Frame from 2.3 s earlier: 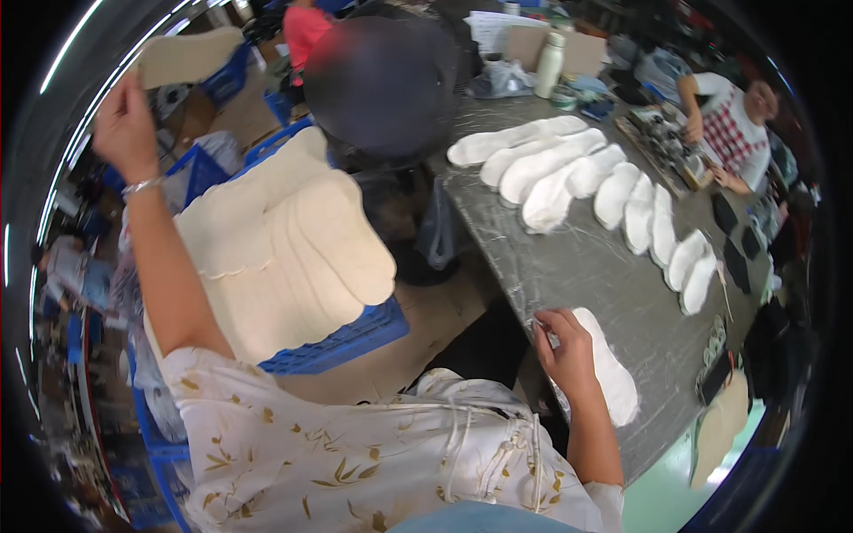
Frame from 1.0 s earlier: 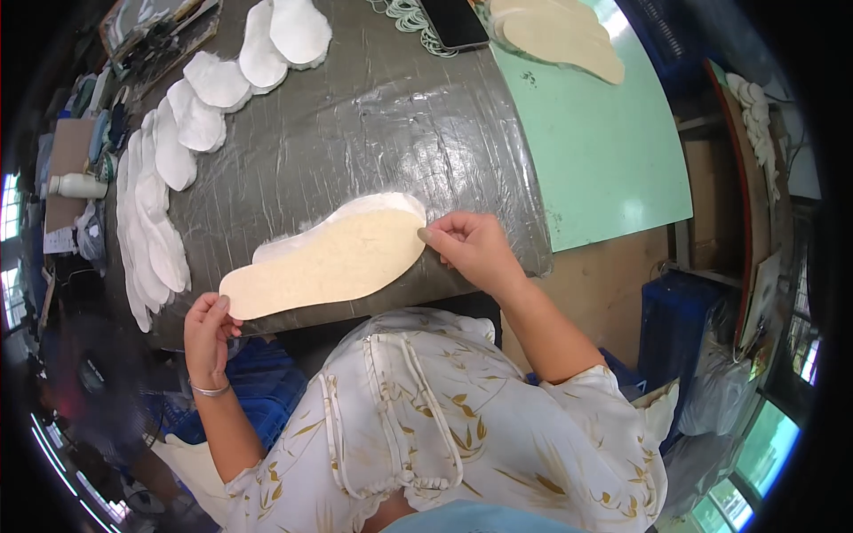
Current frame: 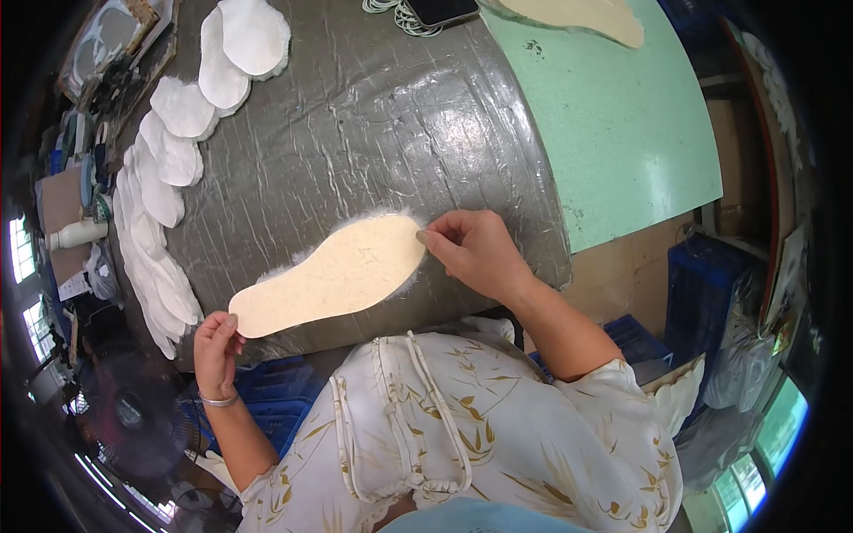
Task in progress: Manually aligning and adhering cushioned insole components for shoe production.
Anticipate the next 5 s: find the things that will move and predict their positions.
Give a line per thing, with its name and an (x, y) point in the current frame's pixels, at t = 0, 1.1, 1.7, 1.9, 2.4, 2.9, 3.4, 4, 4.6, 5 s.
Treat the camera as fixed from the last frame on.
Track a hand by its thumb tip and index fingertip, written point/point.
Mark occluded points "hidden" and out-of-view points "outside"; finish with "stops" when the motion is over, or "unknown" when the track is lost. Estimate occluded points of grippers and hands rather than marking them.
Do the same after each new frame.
beige foam insole: (331, 277) (330, 272) (330, 264) (329, 263) (305, 284) (293, 271) stops
white fleece insole: (333, 229) (333, 229) (333, 229) (333, 229) (333, 229) (327, 257) (330, 251) (337, 254) stops
left hand: (229, 317)/(234, 322) (231, 308)/(236, 310) (237, 293)/(243, 297) (238, 287)/(245, 294) (243, 284)/(254, 285) (274, 293)/(280, 292) (279, 290)/(287, 286) (277, 289)/(284, 283) stops
right hand: (424, 236)/(432, 240) (421, 230)/(432, 229) (432, 217)/(440, 220) (435, 212)/(447, 219) (337, 308)/(296, 263) (305, 294)/(274, 238) (309, 289)/(276, 237) (305, 295)/(277, 247) (305, 284)/(279, 244) (309, 288)/(282, 248)

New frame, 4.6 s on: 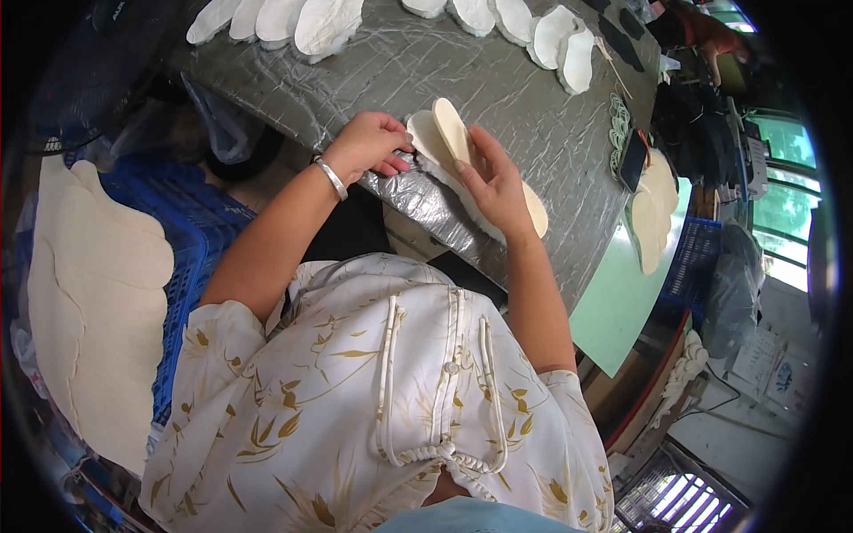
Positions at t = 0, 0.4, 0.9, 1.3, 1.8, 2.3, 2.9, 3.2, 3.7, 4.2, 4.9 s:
beige foam insole: (462, 152) (462, 156) (458, 154) (457, 156) (481, 179) (467, 198) (485, 190) (502, 196) (517, 190) (528, 123) (520, 182)
white fleece insole: (445, 177) (445, 181) (441, 179) (438, 175) (482, 148) (467, 173) (487, 179) (507, 182) (552, 164) (543, 155) (514, 193)
left hand: (410, 137)/(406, 139) (413, 132)/(411, 136) (412, 130)/(411, 135) (420, 123)/(417, 130) (419, 151)/(431, 129) (422, 181)/(444, 162) (431, 173)/(437, 161) (439, 177)/(469, 142) (472, 175)/(471, 166) (526, 107)/(532, 128) (530, 165)/(518, 188)
right hand: (457, 168)/(474, 131) (449, 173)/(469, 135) (447, 175)/(458, 138) (443, 176)/(454, 142) (505, 205)/(537, 162) (519, 219)/(514, 208) (531, 220)/(550, 188) (553, 230)/(561, 216) (564, 219)/(559, 212) (572, 182)/(556, 160) (584, 195)/(594, 175)

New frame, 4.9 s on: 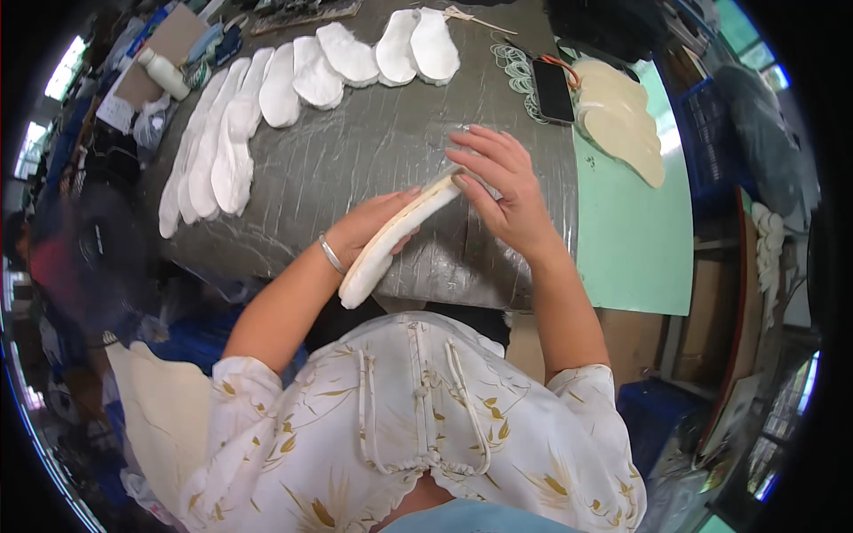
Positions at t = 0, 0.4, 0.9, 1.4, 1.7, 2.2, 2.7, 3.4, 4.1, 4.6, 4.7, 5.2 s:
beige foam insole: (404, 213) (390, 239) (412, 217) (397, 223) (403, 227) (440, 205) (552, 163) (639, 136) (625, 148) stops
white fleece insole: (407, 225) (396, 251) (421, 228) (405, 235) (411, 236) (444, 222) (452, 188) (630, 134) hidden hidden hidden hidden
white fleece insole: (233, 157) (233, 157) (233, 157) (233, 157) (233, 157) (233, 157) (233, 157) (233, 157) (233, 157) (232, 154) (227, 156) (225, 127)
left hand: (416, 187)/(426, 211) (421, 202)/(432, 207) (399, 232)/(398, 208) (395, 256)/(389, 206) (375, 239)/(382, 225) (390, 236)/(398, 208) (404, 209)/(416, 207) (433, 243)/(434, 217) (357, 263)/(351, 243) (277, 317)/(263, 304) (270, 299)/(257, 286) (242, 200)/(227, 190)
right hand: (463, 183)/(452, 159) (453, 226)/(451, 215) (464, 216)/(463, 210) (448, 225)/(447, 218) (456, 228)/(457, 217) (492, 215)/(488, 205) (489, 177)/(473, 166) (645, 194)/(648, 170) (421, 164)/(421, 158) (250, 201)/(252, 198) (247, 190)/(250, 186) (239, 128)/(247, 126)

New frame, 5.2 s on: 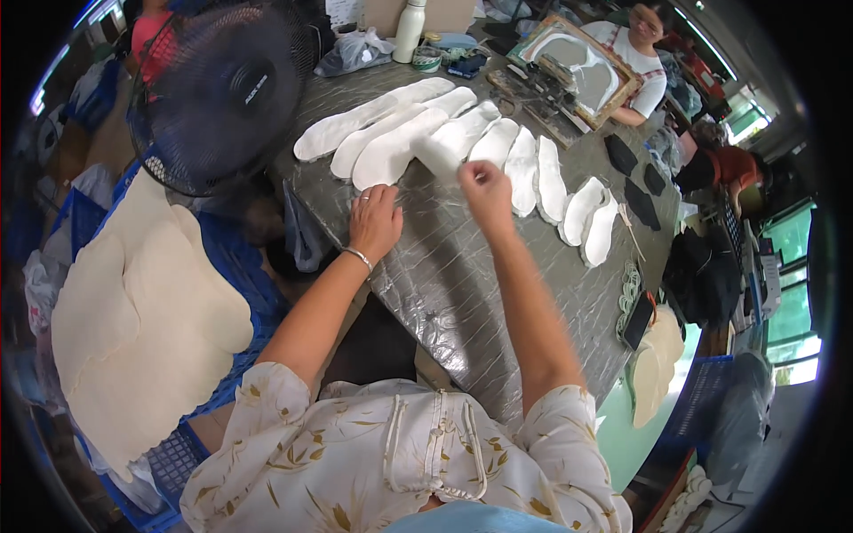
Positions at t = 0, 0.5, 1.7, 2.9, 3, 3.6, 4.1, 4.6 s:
white fleece insole: (444, 147) (472, 95) (492, 58) (493, 332) (494, 333) (513, 342) stops
left hand: (399, 211)/(396, 191) (434, 197)/(435, 174) (444, 173)/(443, 159) (460, 256)/(451, 236) (454, 259)/(446, 240) (400, 296)/(399, 270) (399, 311)/(400, 285) (350, 369)/(346, 353)
right hand: (464, 168)/(466, 171) (489, 74)/(491, 77) (510, 29)/(510, 32) (524, 396)/(518, 398) (525, 391)/(519, 395) (565, 380)/(564, 377) (586, 358)/(583, 354) (497, 366)/(494, 357)

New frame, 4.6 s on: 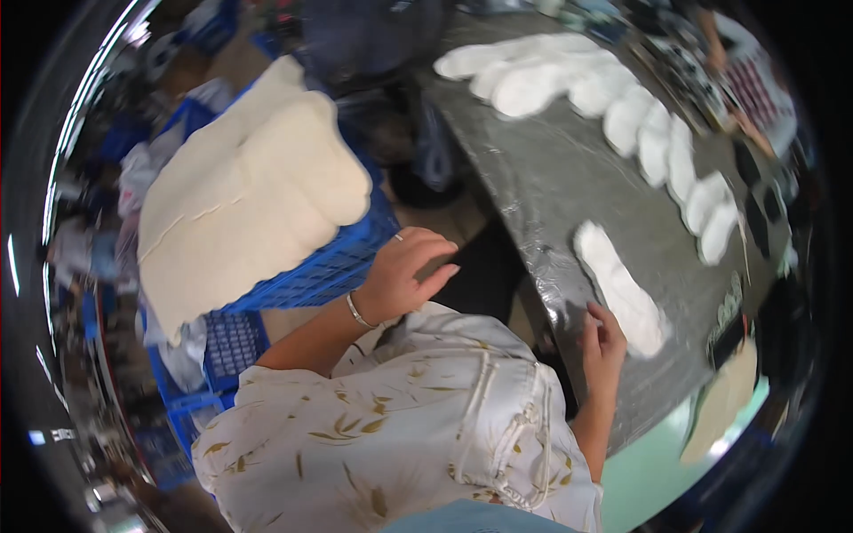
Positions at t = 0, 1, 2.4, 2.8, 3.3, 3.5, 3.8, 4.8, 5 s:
beige foam insole: hidden (200, 163) (670, 247) (646, 279) (622, 280) (616, 279) stops
left hand: (445, 270)/(446, 249) (210, 183)/(208, 181) (651, 113)/(649, 113) (606, 185)/(603, 178) (575, 198)/(570, 171) (572, 195)/(566, 173) (571, 190)/(565, 169) unknown
right hand: (590, 316)/(589, 307) (544, 284)/(543, 276) (659, 346)/(664, 326) (667, 352)/(665, 345) (659, 340)/(650, 345) (654, 334)/(647, 342) (651, 331)/(645, 336) stops

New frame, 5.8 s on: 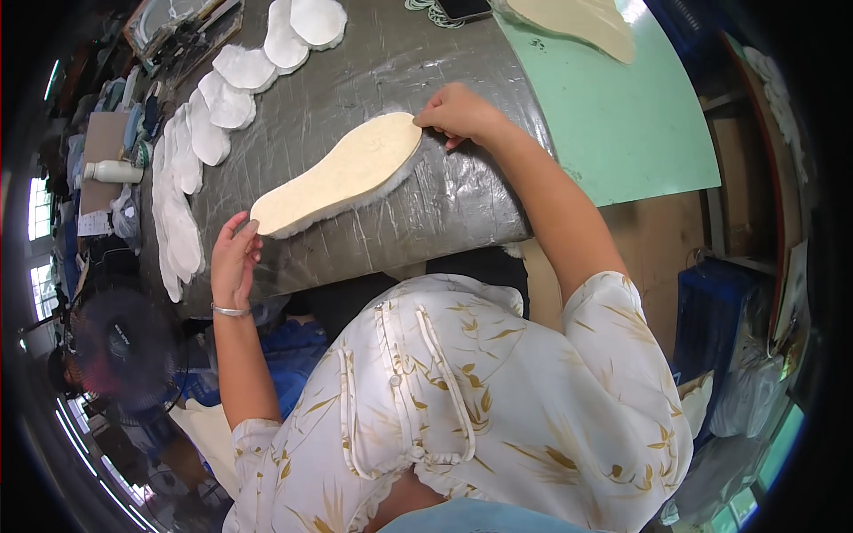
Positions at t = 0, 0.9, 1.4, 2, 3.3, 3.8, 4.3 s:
white fleece insole: (346, 208) (346, 208) (346, 208) (346, 208) (332, 194) (330, 211) (320, 208)
beige foam insole: (339, 175) (343, 174) (324, 186) (323, 186) (316, 188) (306, 202) (314, 209)
left hand: (253, 224)/(247, 214) (267, 219)/(260, 210) (266, 212)/(261, 202) (271, 203)/(268, 197) (279, 211)/(287, 212) (267, 213)/(275, 211) (264, 219)/(268, 218)
right hand: (416, 123)/(427, 127) (422, 125)/(441, 128) (343, 203)/(312, 153) (344, 206)/(314, 161) (332, 203)/(311, 174) (306, 231)/(283, 170) (279, 208)/(268, 180)

